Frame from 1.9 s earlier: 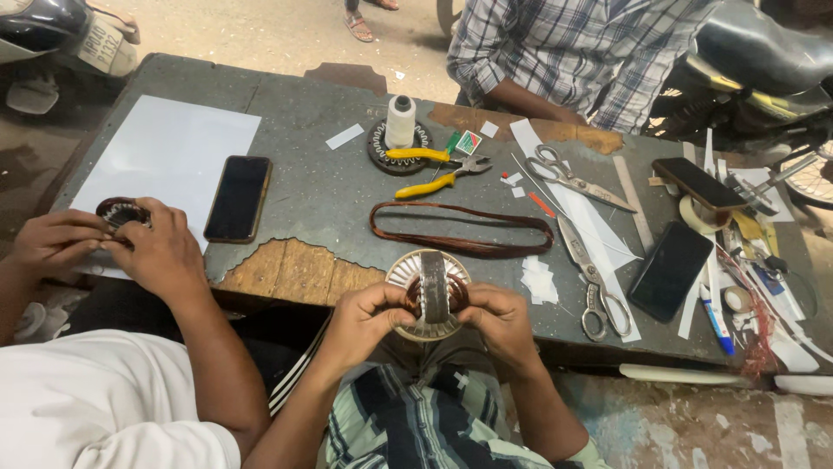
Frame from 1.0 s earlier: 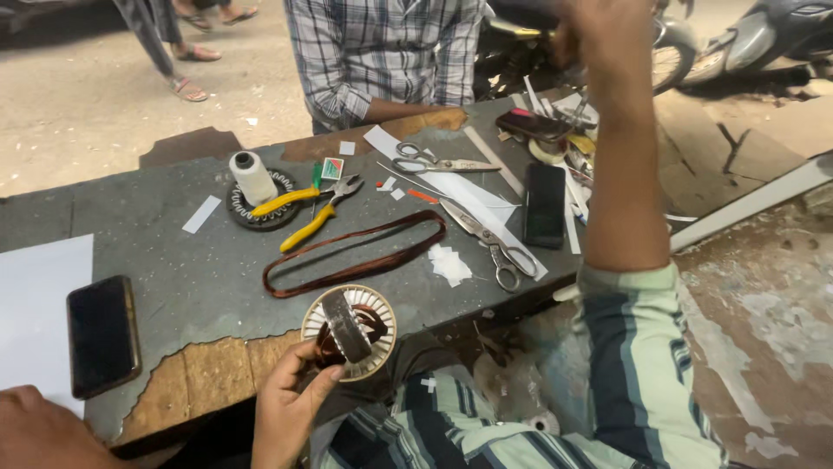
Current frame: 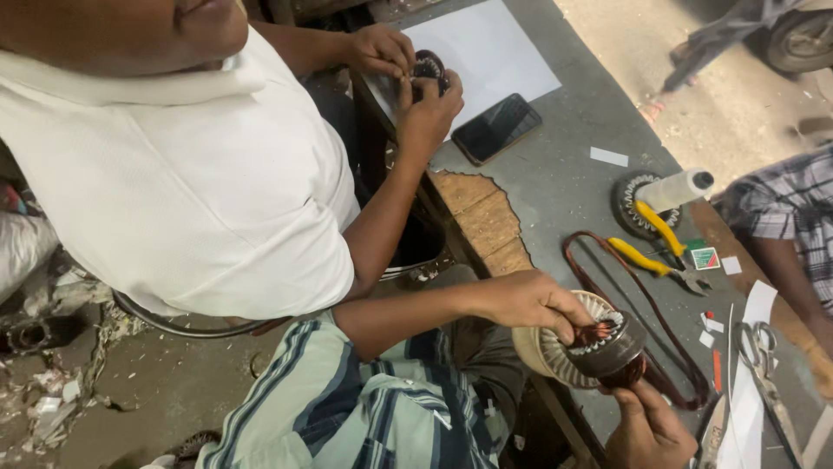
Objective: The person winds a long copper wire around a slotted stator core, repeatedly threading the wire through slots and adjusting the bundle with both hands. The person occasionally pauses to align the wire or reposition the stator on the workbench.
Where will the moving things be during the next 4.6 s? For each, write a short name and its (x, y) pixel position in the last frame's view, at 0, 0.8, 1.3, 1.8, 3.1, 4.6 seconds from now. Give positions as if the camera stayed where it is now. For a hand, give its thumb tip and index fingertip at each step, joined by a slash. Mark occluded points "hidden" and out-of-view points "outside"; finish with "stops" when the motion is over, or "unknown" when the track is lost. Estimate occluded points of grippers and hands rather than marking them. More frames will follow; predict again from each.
stator core with copper windings: (608, 349) (607, 357) (627, 355) (611, 363) (594, 366) (591, 363)
left hand: (566, 340)/(589, 332) (576, 341)/(582, 321) (633, 365)/(643, 334) (567, 381)/(580, 307) (552, 368)/(555, 358) (555, 383)/(554, 354)
right hand: (622, 383)/(626, 372) (663, 398)/(657, 378) (635, 367)/(655, 325) (600, 405)/(620, 385) (583, 400)/(583, 399) (587, 399)/(587, 395)

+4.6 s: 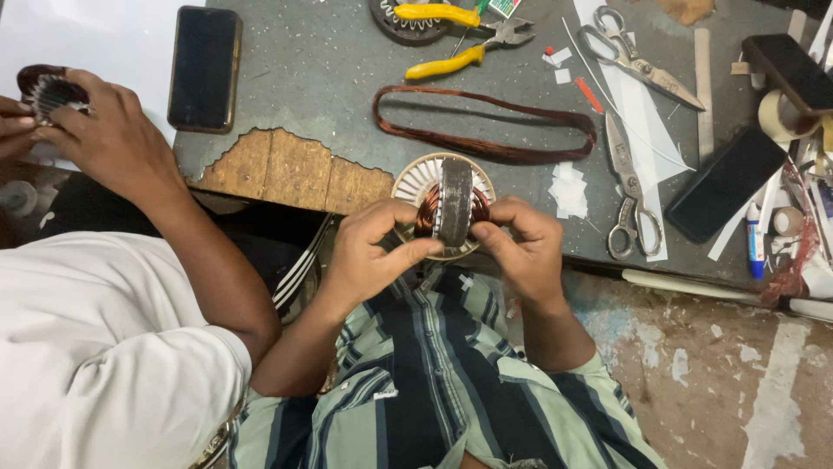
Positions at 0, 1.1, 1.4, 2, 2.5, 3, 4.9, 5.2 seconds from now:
stator core with copper windings: (453, 205) (455, 208) (451, 205) (444, 199) (454, 188) (445, 188) (479, 195) (479, 195)
cream slotted plastic holder: (441, 206) (441, 206) (441, 206) (452, 199) (439, 196) (449, 196) (461, 199) (461, 199)
long copper wire coil: (484, 125) (484, 125) (484, 125) (484, 125) (484, 125) (508, 120) (426, 89) (397, 101)
left hand: (435, 251)/(418, 224) (425, 249)/(415, 228) (423, 262)/(387, 177) (422, 240)/(402, 141) (438, 233)/(420, 143) (469, 63)/(468, 67) (319, 225)/(314, 152) (290, 238)/(299, 168)
right hand: (479, 232)/(479, 225) (467, 248)/(482, 238) (495, 225)/(503, 201) (482, 215)/(475, 187) (472, 217)/(469, 188) (485, 210)/(470, 183) unknown

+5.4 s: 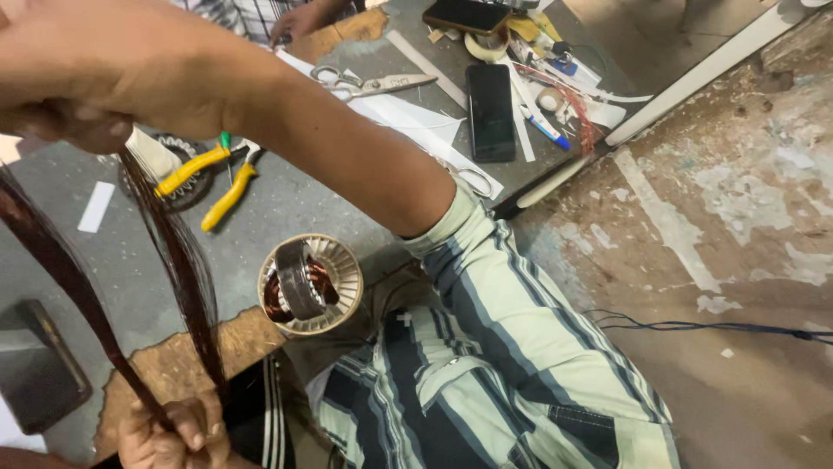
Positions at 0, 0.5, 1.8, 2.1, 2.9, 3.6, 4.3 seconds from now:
long copper wire coil: (124, 280) (186, 320) (152, 296) (169, 310) (146, 329) (96, 281) (2, 418)
roll of masking tape: (485, 44) (485, 44) (322, 14) outside outside outside hidden
left hand: (163, 443)/(137, 401) (152, 447)/(103, 419) (145, 440)/(109, 424) (167, 449)/(147, 404) outside/(108, 439) (187, 397)/(186, 355) (43, 315)/(17, 273)
right hand: outside/(62, 130) outside (366, 28)/(354, 8) (46, 180)/(14, 166) (37, 258)/(9, 272) outside outside

